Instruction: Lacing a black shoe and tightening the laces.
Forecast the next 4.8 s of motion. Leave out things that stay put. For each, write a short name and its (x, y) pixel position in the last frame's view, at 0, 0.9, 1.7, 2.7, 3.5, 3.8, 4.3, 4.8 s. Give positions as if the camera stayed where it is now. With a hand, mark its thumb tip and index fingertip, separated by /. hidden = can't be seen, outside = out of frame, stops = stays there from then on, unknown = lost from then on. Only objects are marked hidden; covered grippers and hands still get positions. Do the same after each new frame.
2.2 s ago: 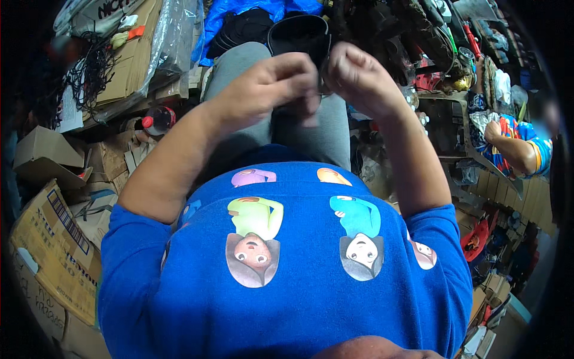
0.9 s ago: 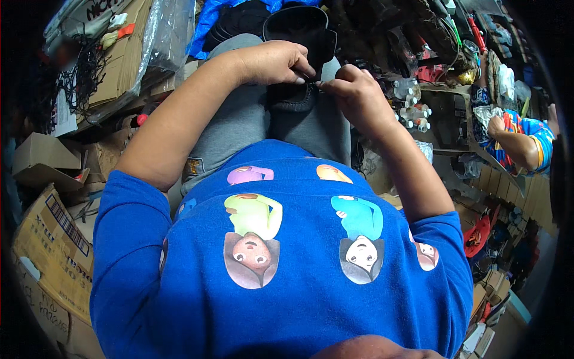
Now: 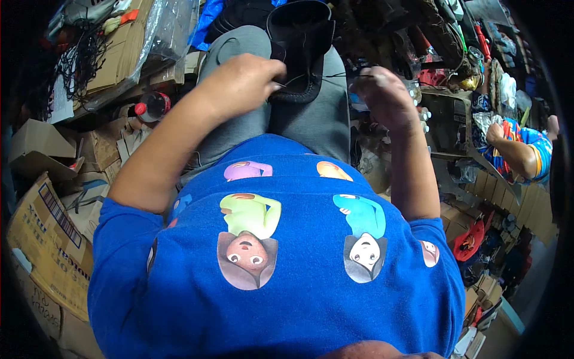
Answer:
black shoe: (300, 50) (300, 50) (301, 46) (302, 62) (302, 62) (301, 64) (302, 63) (303, 49)
black lace: (323, 76) (324, 80) (305, 74) (328, 82) (325, 77) (325, 76) (328, 79) (317, 78)
left hand: (270, 85)/(275, 72) (224, 15)/(217, 38) (287, 106)/(297, 88) (314, 60)/(317, 47) (319, 61)/(325, 54) (313, 65)/(324, 54) (319, 68)/(329, 59) (269, 73)/(290, 64)
right hand: (380, 75)/(369, 83) (344, 97)/(357, 101) (323, 84)/(338, 80) (349, 84)/(339, 73) (350, 83)/(337, 72) (343, 81)/(330, 70) (342, 79)/(336, 73) (337, 94)/(324, 77)

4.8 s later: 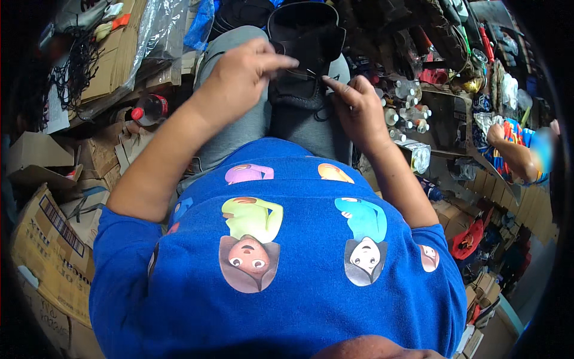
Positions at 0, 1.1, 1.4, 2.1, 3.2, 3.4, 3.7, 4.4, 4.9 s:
black shoe: (303, 52) (306, 50) (307, 50) (308, 47) (310, 44) (314, 44) (314, 46) (296, 47) (296, 47)
black lace: (317, 83) (324, 81) (320, 79) (316, 77) (332, 86) (329, 86) (339, 80) (322, 77) (303, 65)
left hand: (268, 78)/(289, 69) (294, 81)/(304, 72) (301, 79)/(301, 69) (291, 75)/(293, 69) (317, 91)/(296, 79) (319, 92)/(299, 79) (318, 93)/(300, 80) (233, 79)/(239, 74) (291, 68)/(290, 60)
right hand: (337, 98)/(324, 80) (336, 88)/(328, 73) (328, 79)/(325, 68) (327, 84)/(327, 74) (369, 71)/(366, 67) (334, 95)/(334, 86) (365, 75)/(365, 72) (369, 87)/(368, 82) (309, 68)/(305, 58)

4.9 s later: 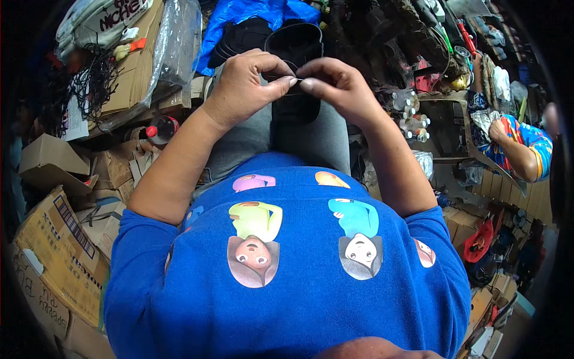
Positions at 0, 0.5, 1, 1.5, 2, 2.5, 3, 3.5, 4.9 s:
black lace: (298, 81) (271, 71) (277, 75) (321, 88) (313, 92) (313, 93) (317, 95) stops
left hand: (288, 84)/(286, 77) (300, 216)/(437, 249) (332, 351)/(423, 345) (298, 71)/(300, 53) (278, 70)/(288, 74) (284, 76)/(289, 78) stops
right hand: (302, 83)/(299, 75) (317, 87)/(316, 89) (312, 92)/(313, 94) (325, 85)/(320, 85) (357, 105)/(357, 76) unknown

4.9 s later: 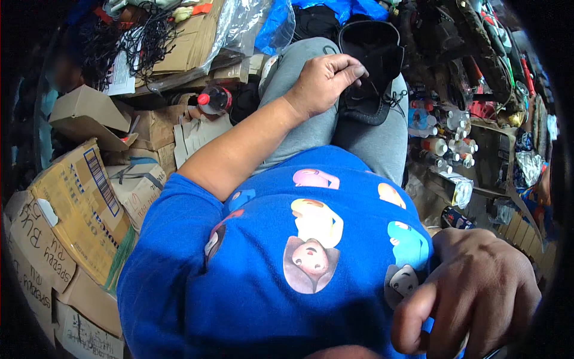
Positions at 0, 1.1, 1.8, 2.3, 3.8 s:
black lace: (389, 99) (392, 100) (392, 97) (389, 78) (391, 87)
left hand: (360, 72)/(364, 76) (367, 73)/(369, 76) (367, 84)/(370, 85) (191, 182)/(240, 113) (356, 50)/(367, 51)
right hand: outside (513, 319)/(507, 309) (509, 282)/(491, 284) (510, 288)/(514, 292) (439, 79)/(428, 75)

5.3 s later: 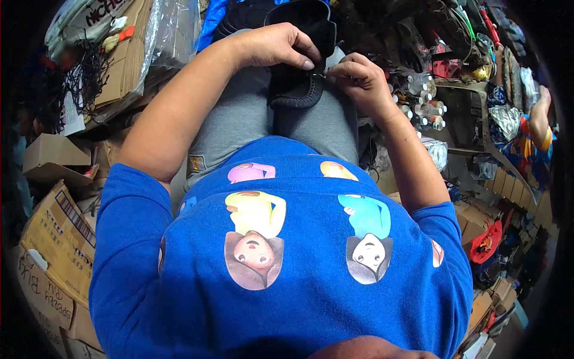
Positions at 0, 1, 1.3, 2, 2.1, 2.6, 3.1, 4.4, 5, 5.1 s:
black shoe: (301, 63) (297, 60) (289, 54) (289, 54) (289, 54) (289, 54) (303, 56) (298, 62) stops
black lace: (321, 75) (316, 73) (317, 72) (320, 77) (323, 75) (339, 75) (327, 77) (330, 90) (327, 80) (328, 80)
left hand: (311, 70)/(317, 61) (307, 56)/(310, 39) (266, 75)/(270, 62) (246, 20)/(239, 54) (236, 22)/(245, 39) (350, 27)/(311, 8) (326, 63)/(329, 45) (323, 62)/(328, 57) (312, 69)/(325, 55) (311, 71)/(325, 55)
right hand: (334, 82)/(328, 74) (325, 77)/(327, 71) (422, 65)/(396, 53) (357, 94)/(370, 103) (354, 95)/(363, 102) (391, 80)/(367, 82) (330, 82)/(337, 81) (352, 94)/(341, 80) (353, 85)/(340, 74) (352, 85)/(339, 74)

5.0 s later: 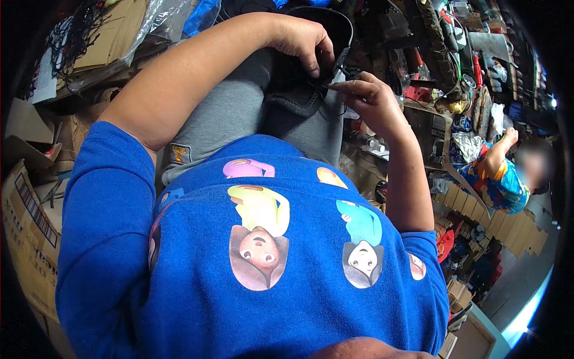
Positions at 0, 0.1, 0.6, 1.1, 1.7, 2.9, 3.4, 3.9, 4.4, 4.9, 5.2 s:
black shoe: (303, 68) (303, 68) (306, 60) (311, 64) (310, 63) (313, 60) (314, 55) (308, 59) stops
black lace: (325, 90) (324, 90) (310, 83) (318, 89) (317, 89) (322, 87) (330, 91) (320, 85) (324, 85) (328, 87) (324, 83)
left hand: (313, 77)/(325, 66) (312, 79)/(326, 65) (307, 18)/(305, 15) (283, 77)/(299, 74) (280, 75)/(297, 74) (293, 80)/(290, 74) (301, 83)/(306, 78) (259, 78)/(275, 74) (265, 51)/(276, 53) (298, 69)/(309, 37) (313, 79)/(316, 56)
right hand: (347, 99)/(337, 87) (345, 98)/(336, 87) (332, 98)/(327, 89) (342, 107)/(325, 88) (334, 96)/(322, 85) (333, 88)/(337, 88) (359, 77)/(365, 70) (343, 91)/(338, 89) (391, 62)/(378, 62) (345, 89)/(343, 79) (337, 87)/(332, 77)

